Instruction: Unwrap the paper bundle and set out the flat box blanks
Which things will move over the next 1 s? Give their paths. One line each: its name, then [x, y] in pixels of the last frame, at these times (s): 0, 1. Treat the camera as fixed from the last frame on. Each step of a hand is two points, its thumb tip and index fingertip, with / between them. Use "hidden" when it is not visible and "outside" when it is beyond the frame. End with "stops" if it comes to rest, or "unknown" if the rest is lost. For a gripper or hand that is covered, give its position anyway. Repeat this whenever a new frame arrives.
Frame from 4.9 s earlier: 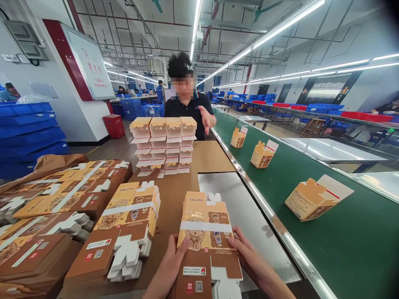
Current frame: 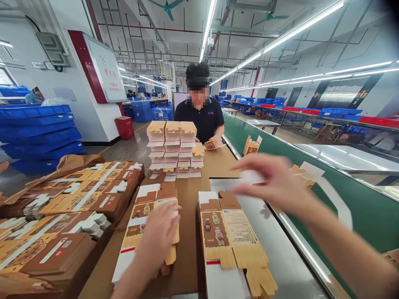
white paper band: [327, 189] [227, 212]
white paper band: [150, 215] [156, 208]
left hand: [179, 219]/[182, 213] [152, 206]/[153, 214]
right hand: [203, 190]/[206, 184] [161, 210]/[164, 212]

